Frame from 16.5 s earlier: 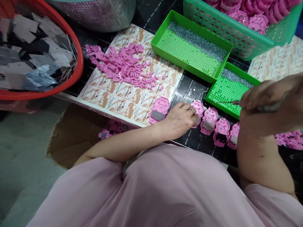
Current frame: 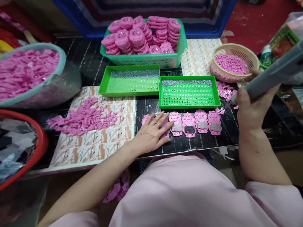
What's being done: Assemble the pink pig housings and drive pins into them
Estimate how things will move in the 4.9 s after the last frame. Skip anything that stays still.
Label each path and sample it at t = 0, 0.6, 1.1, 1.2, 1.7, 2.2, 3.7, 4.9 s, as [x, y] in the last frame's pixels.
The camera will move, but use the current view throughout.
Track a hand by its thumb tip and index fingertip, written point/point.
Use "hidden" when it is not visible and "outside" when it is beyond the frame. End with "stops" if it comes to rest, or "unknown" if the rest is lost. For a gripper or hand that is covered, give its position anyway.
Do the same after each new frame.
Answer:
grey electric screwdriver: [272, 74] [239, 95] hidden hidden hidden hidden hidden hidden
pink pig housing with dark grey plate: [147, 121] [143, 130] [117, 145] [113, 148] stops
pink pig housing with silver plate: [164, 124] [158, 129] [135, 143] [128, 144] stops
pink pig housing with silver plate: [176, 124] [172, 130] [146, 144] [141, 143] stops
pink pig housing with black plate: [189, 125] [187, 131] [166, 140] [164, 141] stops
pink pig housing with grey plate: [202, 121] [198, 123] [176, 131] [175, 137] stops
pink pig housing with grey plate: [214, 123] [211, 123] [188, 129] [188, 131] [189, 137] stops
left hand: [169, 138]/[173, 123] [170, 149]/[178, 135] [149, 158]/[158, 146] [148, 160]/[156, 146] [141, 160]/[144, 144] [137, 163]/[142, 147] [138, 160]/[141, 144] [135, 159]/[140, 145]
right hand: [240, 92]/[275, 65] [193, 144]/[187, 131] [178, 147]/[167, 138] [174, 142]/[165, 134] [124, 121]/[127, 120] [105, 138]/[118, 132] [122, 132]/[132, 128] [117, 124]/[120, 122]

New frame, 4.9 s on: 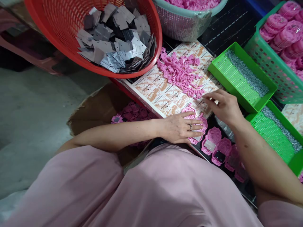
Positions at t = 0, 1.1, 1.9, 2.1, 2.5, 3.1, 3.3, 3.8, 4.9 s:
small pink plastic pin: hidden hidden hidden hidden [201, 91] [237, 126] [246, 142] [240, 153] hidden
left hand: [192, 142]/[202, 135] [207, 150]/[213, 145] [205, 149]/[212, 146] [205, 149]/[213, 146] [205, 151]/[212, 144] [216, 158]/[220, 154] [220, 166]/[227, 159] [240, 160]/[232, 151] [234, 164]/[230, 155]
right hand: [203, 101]/[201, 100] [213, 123]/[213, 123] [202, 94]/[200, 90] [203, 94]/[200, 93] [205, 94]/[201, 93] [236, 127]/[233, 123] [246, 146]/[242, 139] [246, 160]/[241, 154] [242, 141]/[239, 138]

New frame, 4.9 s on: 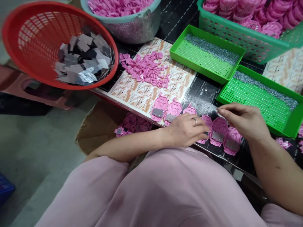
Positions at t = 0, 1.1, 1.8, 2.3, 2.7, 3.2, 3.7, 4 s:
left hand: [210, 137]/[210, 131] [204, 143]/[209, 135] [215, 143]/[222, 138] [216, 142]/[222, 138] [215, 141]/[222, 139] [218, 147]/[223, 138] [168, 118]/[172, 113] [150, 112]/[153, 108]
right hand: [216, 112]/[215, 111] [206, 110]/[213, 106] [224, 117]/[221, 114] [219, 114]/[218, 115] [216, 115]/[216, 113] [220, 105]/[222, 104] [165, 58]/[167, 59] [162, 58]/[165, 60]

